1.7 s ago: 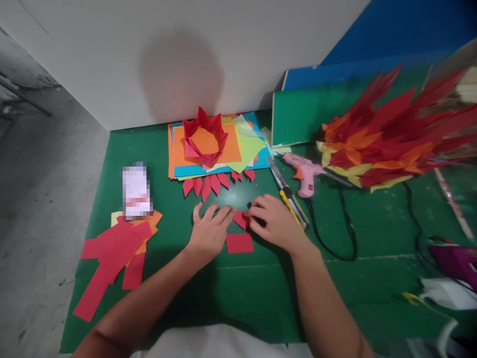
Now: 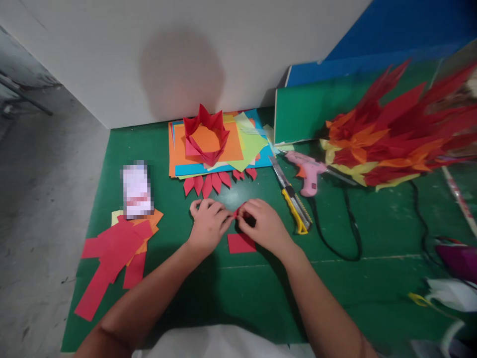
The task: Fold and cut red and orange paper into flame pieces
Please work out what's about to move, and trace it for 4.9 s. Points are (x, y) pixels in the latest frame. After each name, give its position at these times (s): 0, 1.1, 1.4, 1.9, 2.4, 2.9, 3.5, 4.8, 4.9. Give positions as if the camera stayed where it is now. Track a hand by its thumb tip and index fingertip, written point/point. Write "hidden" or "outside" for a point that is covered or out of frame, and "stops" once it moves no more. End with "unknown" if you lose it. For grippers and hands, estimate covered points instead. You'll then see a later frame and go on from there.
left hand: (233, 214)/(232, 217) (227, 213)/(231, 215) (232, 212)/(231, 215) (227, 215)/(239, 216) (233, 229)/(241, 224) (224, 233)/(241, 224) (224, 231)/(242, 225) stops
right hand: (240, 215)/(243, 221) (241, 214)/(244, 218) (241, 213)/(242, 217) (246, 212)/(242, 216) (245, 208)/(243, 210) (248, 205)/(243, 208) (247, 209)/(242, 206) (243, 211)/(243, 206) (243, 211)/(243, 205)

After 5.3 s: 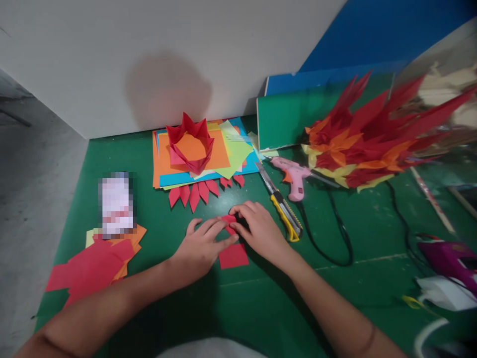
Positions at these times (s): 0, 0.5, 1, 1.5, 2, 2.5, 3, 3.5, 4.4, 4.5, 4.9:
left hand: (217, 242)/(235, 238) (216, 243)/(235, 239) (218, 244)/(236, 238) (215, 241)/(232, 228) (214, 240)/(232, 230) (215, 239)/(232, 229) (215, 239)/(230, 230) (214, 239)/(229, 229) (215, 240)/(229, 230) (215, 239)/(230, 230) (216, 240)/(231, 224)
right hand: (234, 220)/(233, 217) (232, 221)/(228, 221) (236, 217)/(228, 212) (238, 217)/(233, 219) (237, 222)/(231, 222) (237, 221)/(232, 223) (241, 224)/(231, 223) stops

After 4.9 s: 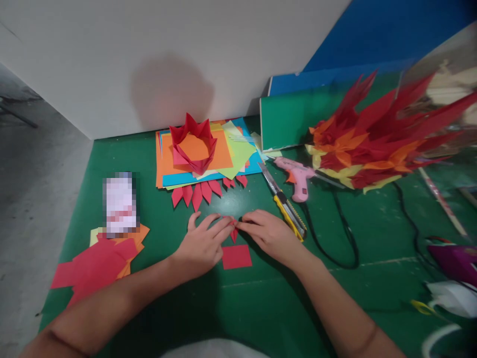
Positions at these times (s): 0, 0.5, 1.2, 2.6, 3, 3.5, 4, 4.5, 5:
small folded red paper piece: (234, 231) (235, 230) (236, 228) (237, 219) stops
right hand: (246, 226)/(235, 226) (246, 223)/(235, 221) (254, 218)/(238, 213) (239, 229)/(236, 226) (240, 228)/(237, 228) (239, 221)/(239, 226) stops

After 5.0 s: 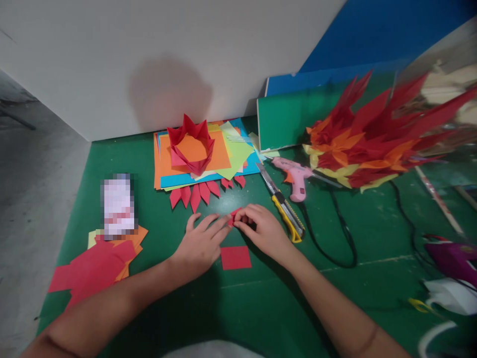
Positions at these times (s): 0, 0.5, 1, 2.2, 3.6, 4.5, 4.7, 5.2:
right hand: (236, 220)/(238, 226) (240, 223)/(235, 224) (238, 225)/(230, 224) (232, 218)/(233, 223) (238, 215)/(230, 215) (239, 219)/(231, 219) (239, 219)/(233, 221) (236, 222)/(234, 224)

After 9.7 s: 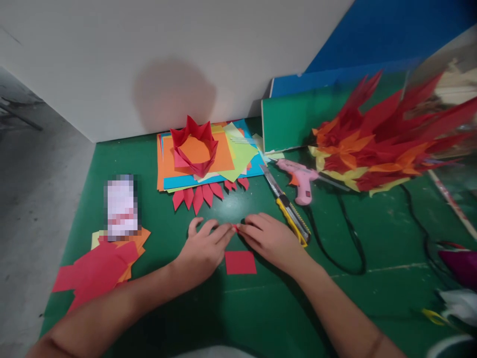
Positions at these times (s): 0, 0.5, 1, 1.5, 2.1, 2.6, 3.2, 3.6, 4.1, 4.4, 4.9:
left hand: (223, 240)/(233, 228) (223, 238)/(236, 228) (222, 239)/(233, 229) (231, 236)/(233, 232) (245, 221)/(236, 225) (240, 228)/(236, 230) (243, 226)/(237, 230) (241, 218)/(235, 223) (243, 221)/(235, 223) (243, 222)/(236, 225) (240, 219)/(236, 225)

